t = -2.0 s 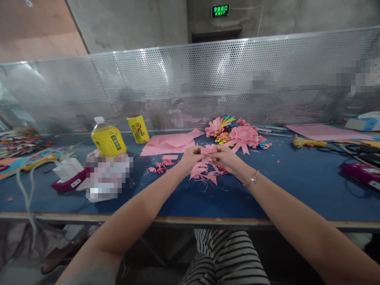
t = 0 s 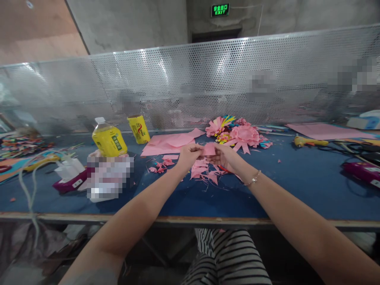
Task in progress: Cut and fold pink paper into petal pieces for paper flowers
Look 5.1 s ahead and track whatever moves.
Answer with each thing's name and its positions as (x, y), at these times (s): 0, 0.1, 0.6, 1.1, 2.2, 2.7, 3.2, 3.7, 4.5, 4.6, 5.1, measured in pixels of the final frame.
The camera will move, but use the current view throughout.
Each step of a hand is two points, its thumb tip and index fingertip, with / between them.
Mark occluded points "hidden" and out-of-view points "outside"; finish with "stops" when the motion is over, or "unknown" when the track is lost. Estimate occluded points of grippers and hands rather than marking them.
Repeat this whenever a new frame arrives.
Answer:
right hand: (214, 144)/(211, 149) (216, 140)/(213, 149) (209, 150)/(210, 149) stops

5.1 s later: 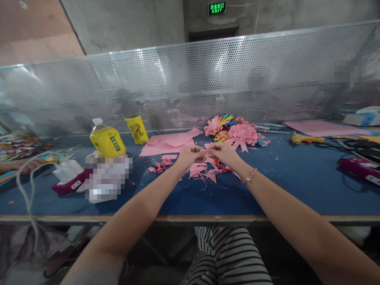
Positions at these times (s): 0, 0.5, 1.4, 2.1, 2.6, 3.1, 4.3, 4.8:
small pink paper piece: (204, 150) (205, 150) (207, 152) (206, 152) (207, 149) (206, 150) (197, 146) (193, 141)
red and yellow scissors: (217, 164) (217, 164) (217, 164) (217, 164) (217, 164) (217, 164) (218, 159) (209, 153)
left hand: (208, 153)/(204, 151) (208, 152)/(204, 151) (204, 151)/(202, 155) (203, 151)/(206, 151) (204, 153)/(204, 153) (204, 152)/(204, 150) (196, 142)/(194, 143) (190, 137)/(190, 143)
right hand: (207, 150)/(208, 153) (208, 150)/(208, 153) (210, 150)/(211, 154) (212, 148)/(214, 152) (215, 142)/(213, 145) (210, 146)/(211, 147) (218, 157)/(220, 157) (204, 154)/(207, 157)

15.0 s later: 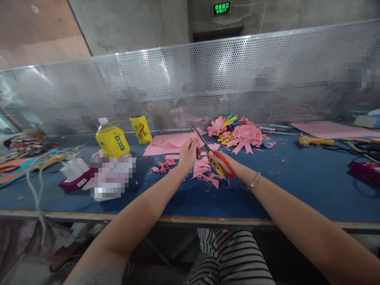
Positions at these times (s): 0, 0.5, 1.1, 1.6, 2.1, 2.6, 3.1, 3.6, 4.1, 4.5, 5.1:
small pink paper piece: (199, 142) (200, 143) (201, 142) (202, 143) (207, 146) (208, 147) (208, 147) (210, 148) (210, 148) (211, 148) (213, 144)
red and yellow scissors: (213, 154) (213, 155) (219, 154) (219, 159) (221, 165) stops
left hand: (197, 139)/(198, 148) (196, 139)/(198, 148) (201, 141)/(201, 149) (206, 147)/(205, 151) (209, 151)/(205, 156) (207, 153)/(208, 157) (206, 152)/(207, 154) (208, 151)/(211, 154) (210, 148)/(211, 153) (213, 149)/(210, 153) (213, 151)/(212, 152)
right hand: (206, 153)/(212, 160) (204, 154)/(211, 161) (215, 154)/(219, 155) (220, 158)/(222, 158) (214, 151)/(212, 154) (214, 153)/(213, 156) (212, 154)/(212, 157) (210, 153)/(212, 158) (212, 155)/(214, 160) (212, 152)/(216, 160) (215, 151)/(217, 158)

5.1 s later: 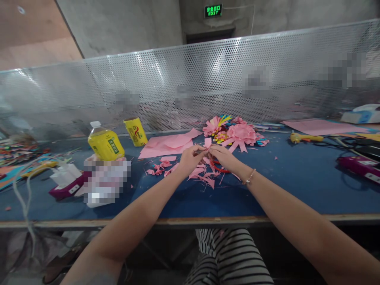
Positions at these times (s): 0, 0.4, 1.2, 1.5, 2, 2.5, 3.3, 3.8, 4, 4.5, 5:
left hand: (207, 152)/(207, 152) (203, 149)/(202, 147) (206, 153)/(205, 151) (206, 151)/(201, 154) (201, 150)/(199, 151) (200, 152)/(200, 151) (200, 150)/(197, 149) (204, 150)/(201, 149) (205, 150)/(203, 150) (204, 151)/(204, 147) (198, 152)/(205, 147)
right hand: (210, 151)/(212, 158) (212, 154)/(215, 159) (208, 150)/(210, 150) (208, 151)/(211, 151) (209, 150)/(212, 151) (209, 152)/(207, 146) (208, 152)/(206, 145) (208, 149)/(210, 150) (207, 150)/(209, 150) (211, 149)/(212, 146) (214, 148)/(210, 143)

